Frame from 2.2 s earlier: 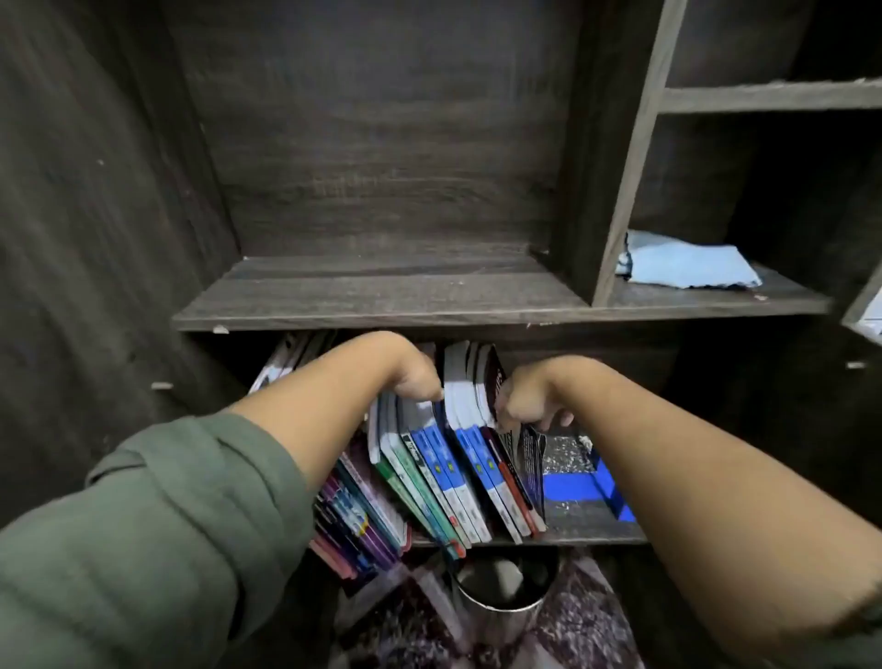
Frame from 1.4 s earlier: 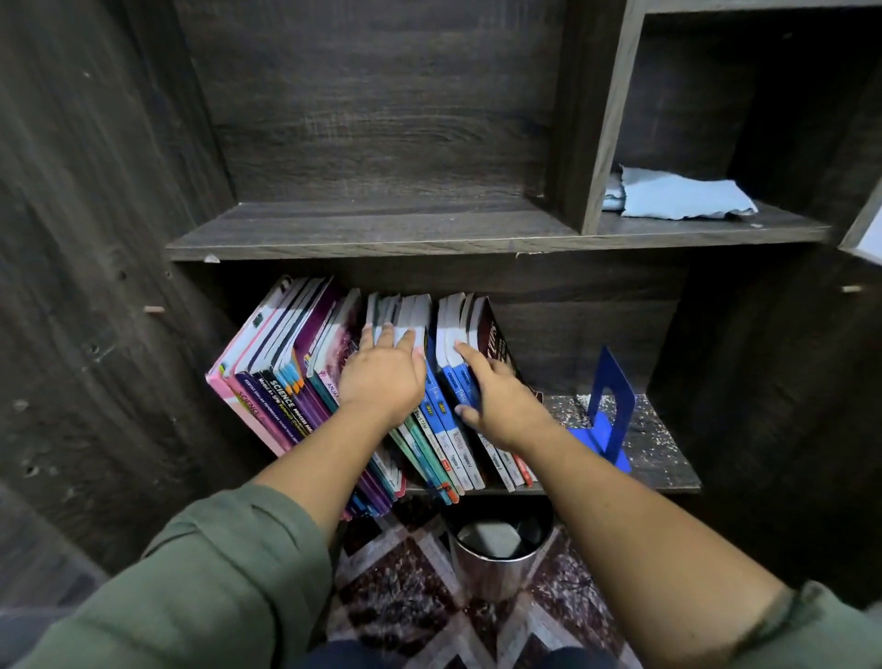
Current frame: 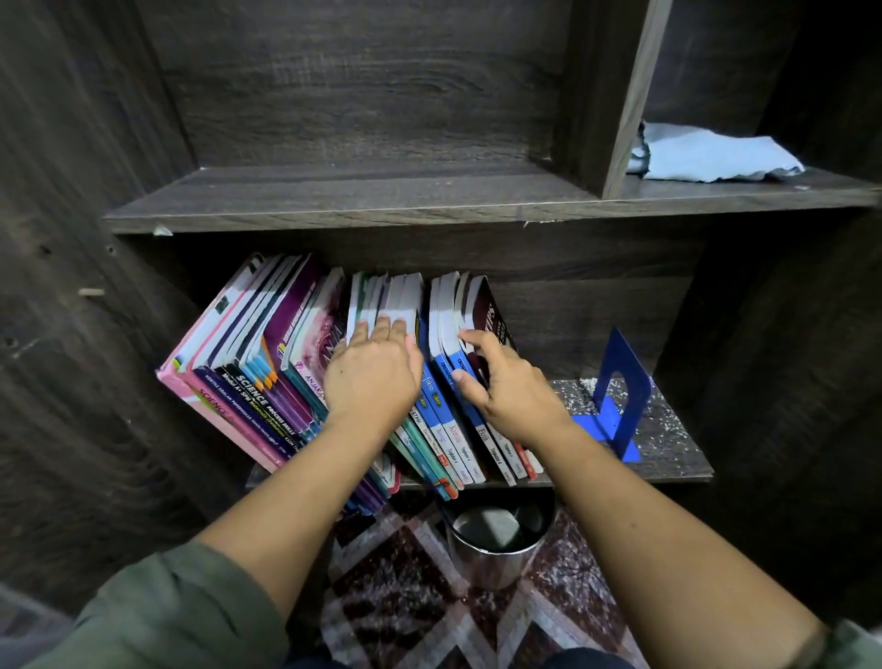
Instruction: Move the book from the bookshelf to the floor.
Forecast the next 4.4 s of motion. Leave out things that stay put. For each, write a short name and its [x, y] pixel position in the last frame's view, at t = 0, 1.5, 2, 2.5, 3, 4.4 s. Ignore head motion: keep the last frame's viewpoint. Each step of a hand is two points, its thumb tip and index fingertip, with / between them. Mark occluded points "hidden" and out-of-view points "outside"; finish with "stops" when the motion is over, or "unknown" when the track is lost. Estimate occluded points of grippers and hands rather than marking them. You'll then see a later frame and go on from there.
book bunch with black Hot Tips cover: [480, 372] [480, 367] [478, 365] [478, 363] [493, 360] outside
left hand: [409, 337]/[394, 320] [409, 338]/[394, 321] [410, 339]/[394, 321] [410, 337]/[394, 318] [412, 339]/[396, 317] outside
right hand: [458, 368]/[461, 334] [463, 404]/[497, 361] [455, 378]/[450, 338] [452, 396]/[471, 328] [494, 404]/[520, 383] outside

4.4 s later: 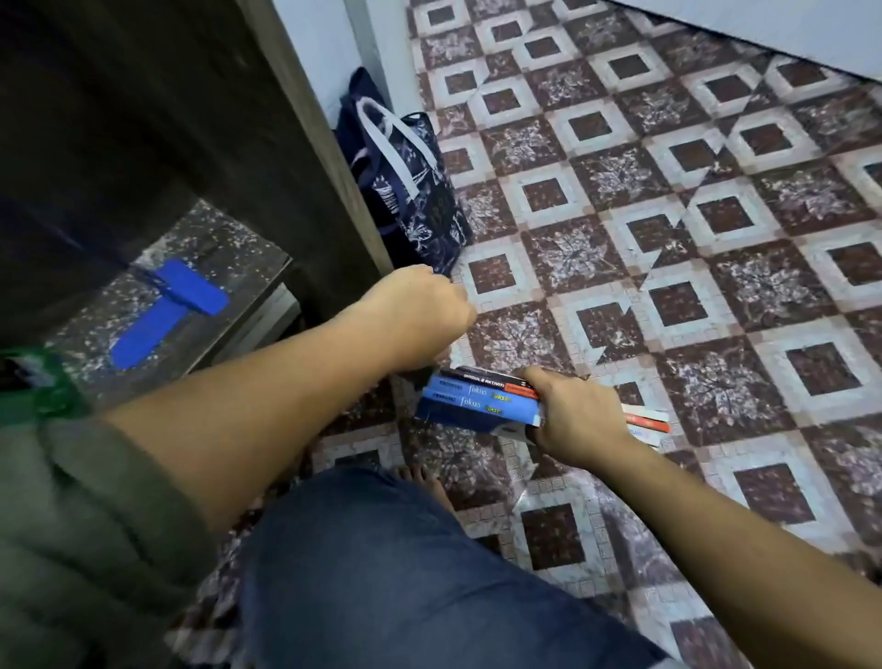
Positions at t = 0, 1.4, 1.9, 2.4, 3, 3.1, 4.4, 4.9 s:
book bunch with black Hot Tips cover: [531, 404] hidden [534, 344] stops
bunch of blue books with green booklet: [34, 386] [34, 386] [34, 386] [34, 386] outside outside outside outside

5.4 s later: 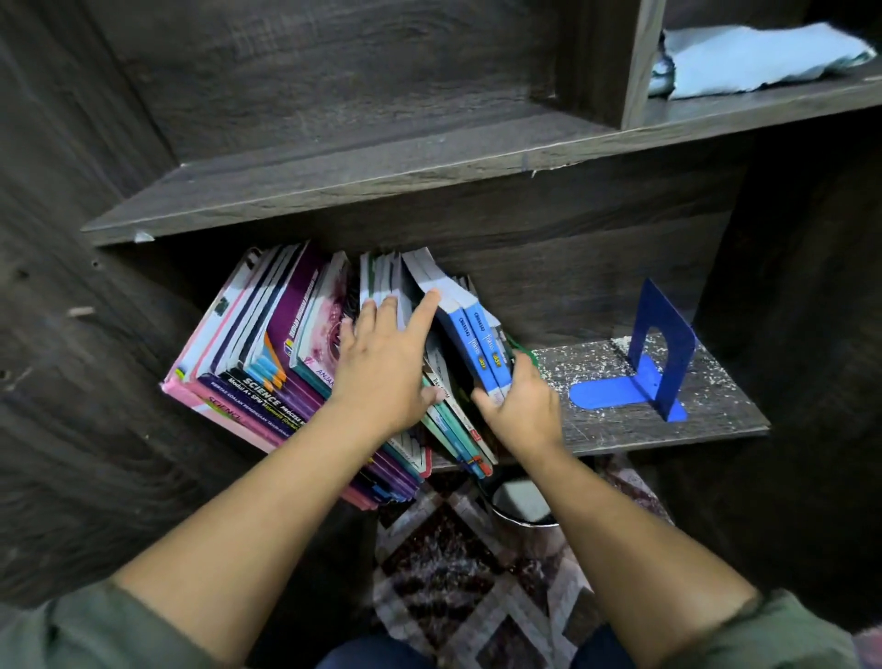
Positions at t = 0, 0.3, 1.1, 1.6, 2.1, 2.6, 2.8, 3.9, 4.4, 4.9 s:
bunch of blue books with green booklet: [469, 331] [512, 347] outside outside outside outside outside stops
book bunch with white and green Ekonomi Malaysia cover: [441, 407] [441, 407] [441, 407] [441, 407] [441, 407] [441, 407] [441, 407] [441, 407] [426, 350] [433, 343]
left hand: [445, 387]/[430, 279] [486, 315]/[506, 274] outside outside [878, 620]/[860, 610] [867, 626]/[860, 618] outside [403, 392]/[371, 310] [340, 360]/[303, 308] [336, 356]/[306, 315]
right hand: [476, 387]/[512, 357] [510, 376]/[542, 329] outside outside outside outside outside [436, 411]/[413, 338] [397, 404]/[368, 328] [392, 380]/[387, 329]

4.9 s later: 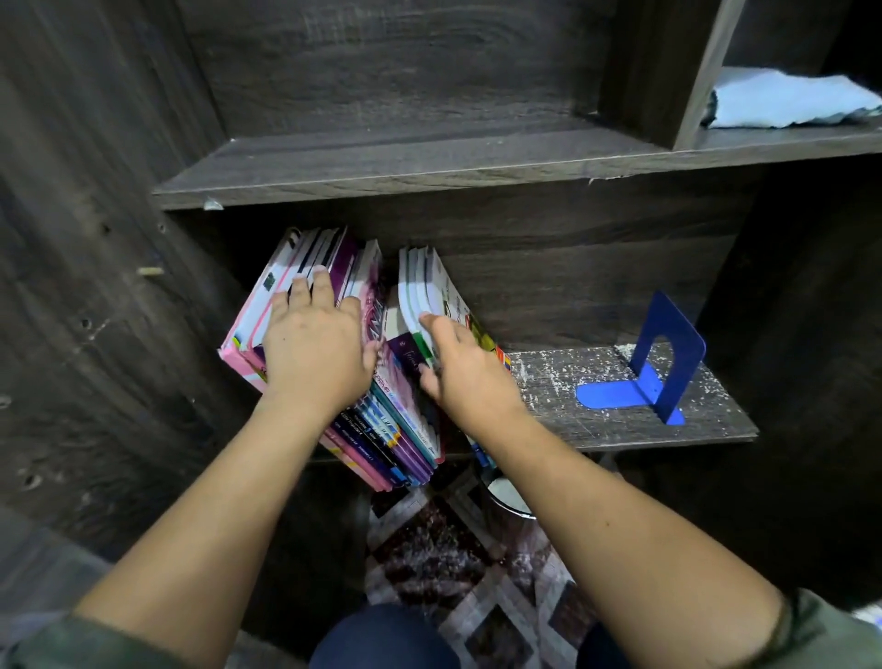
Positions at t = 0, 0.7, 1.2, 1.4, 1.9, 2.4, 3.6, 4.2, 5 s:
book bunch with white and green Ekonomi Malaysia cover: [441, 338] [441, 351] [444, 343] [458, 336] [628, 414] outside outside outside outside
left hand: [377, 338]/[348, 297] [375, 338]/[348, 297] [377, 337]/[349, 294] [373, 339]/[345, 295] [583, 340]/[583, 335] outside outside/[865, 599] outside/[870, 622] [342, 377]/[324, 323]
right hand: [427, 365]/[425, 316] [436, 339]/[434, 316] [436, 414]/[475, 353] [471, 394]/[491, 364] [634, 435]/[648, 378] outside outside outside [460, 428]/[449, 390]

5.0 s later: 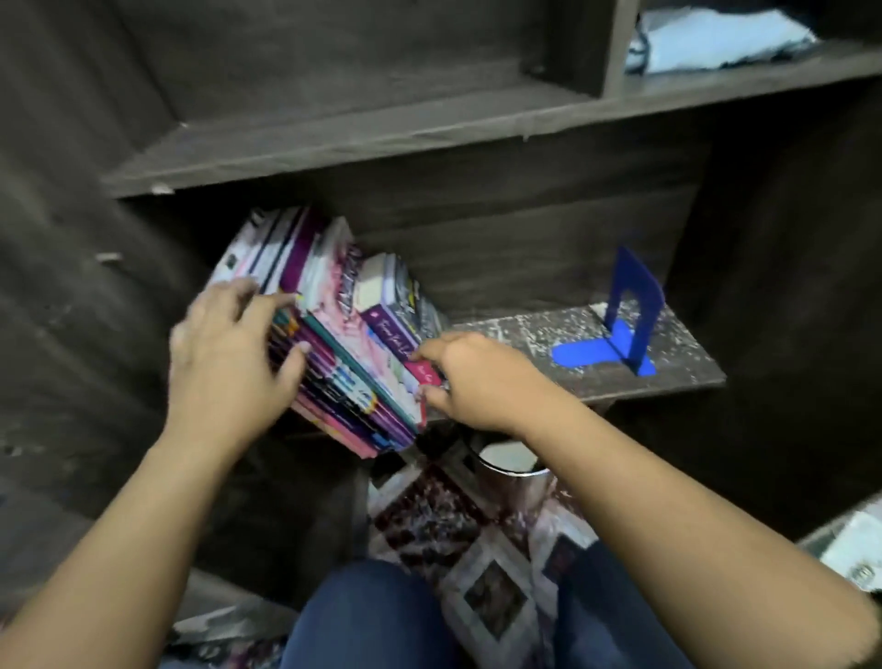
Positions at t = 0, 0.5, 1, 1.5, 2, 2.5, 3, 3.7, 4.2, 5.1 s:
small purple novel and gray SPM book bunch: [400, 314] [391, 291] [402, 303] [425, 300] [434, 301] [565, 368] [842, 657] outside outside outside
left hand: [305, 347]/[282, 297] [304, 349]/[270, 284] [307, 347]/[277, 282] [315, 343]/[286, 275] [315, 343]/[287, 279] [379, 345]/[324, 289] [855, 540]/[863, 527] [849, 514]/[836, 508] [844, 511]/[828, 511] [379, 330]/[363, 267]
right hand: [421, 387]/[412, 354] [365, 344]/[347, 289] [394, 345]/[379, 296] [401, 327]/[442, 272] [418, 340]/[446, 324] [580, 412]/[601, 372] outside outside outside [504, 416]/[493, 383]

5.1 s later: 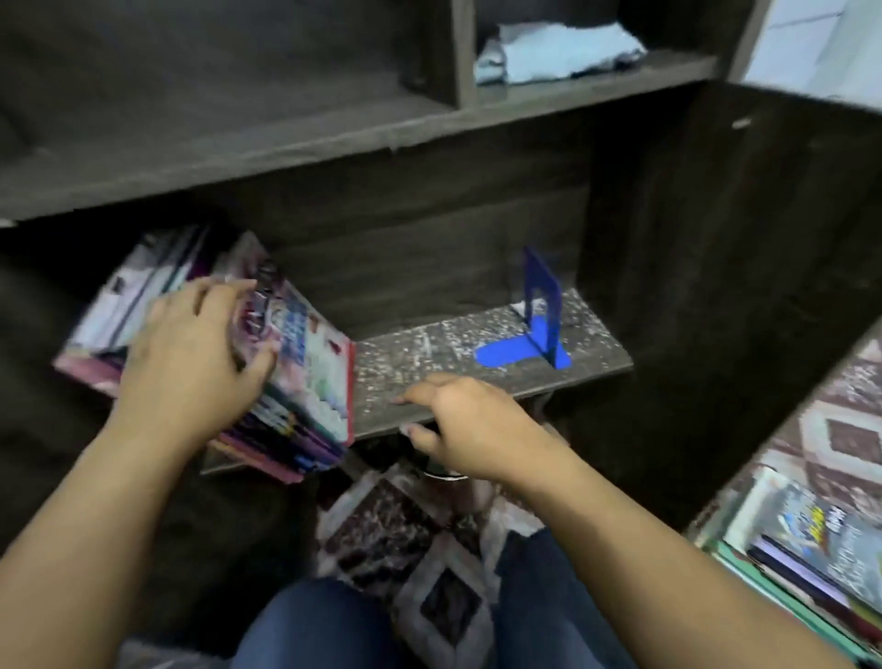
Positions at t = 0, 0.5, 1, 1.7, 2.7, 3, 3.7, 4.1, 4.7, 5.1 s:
bunch of pink, teal and purple workbooks: [296, 352] [282, 351] [291, 353] [288, 348] [317, 320] [344, 295] [609, 437] [762, 619] outside [848, 517]
left hand: [268, 352]/[244, 289] [193, 398]/[134, 304] [193, 393]/[131, 295] [195, 388]/[134, 293] [194, 389]/[133, 292] [193, 392]/[137, 300] [609, 439]/[628, 442] [819, 589]/[781, 527] [748, 467]/[742, 475] [742, 481]/[734, 486]
right hand: [403, 426]/[395, 393] [251, 383]/[204, 309] [235, 361]/[229, 299] [200, 375]/[215, 308] [302, 398]/[318, 376] [357, 358]/[374, 335] [684, 512]/[701, 473] [846, 649]/[857, 611] outside outside/[878, 510]

